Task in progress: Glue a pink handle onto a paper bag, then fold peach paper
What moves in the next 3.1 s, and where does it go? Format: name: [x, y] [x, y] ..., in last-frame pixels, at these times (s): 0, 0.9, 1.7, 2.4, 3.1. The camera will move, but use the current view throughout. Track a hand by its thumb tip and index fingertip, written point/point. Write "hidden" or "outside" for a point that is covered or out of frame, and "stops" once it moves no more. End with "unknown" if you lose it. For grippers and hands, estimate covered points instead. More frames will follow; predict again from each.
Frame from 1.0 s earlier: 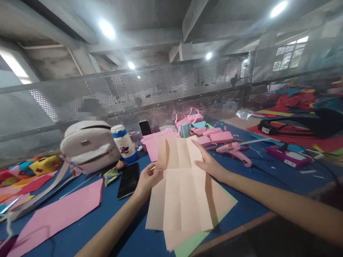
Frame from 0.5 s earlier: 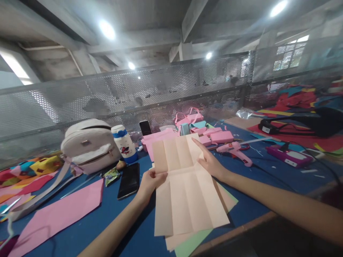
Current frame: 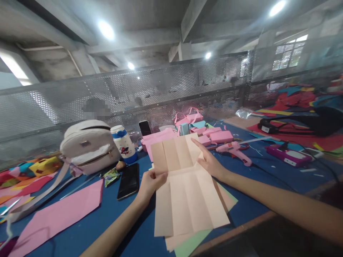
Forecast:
creased peach paper sheet: [185, 183] [189, 184] [188, 188] [190, 190] [187, 192]
left hand: [167, 171]/[167, 173] [170, 176]/[167, 172] [172, 173]/[175, 171] [173, 174]/[176, 168] [169, 173]/[174, 165]
right hand: [199, 160]/[191, 139] [199, 160]/[191, 139] [199, 163]/[187, 143] [198, 163]/[186, 146] [197, 158]/[189, 148]

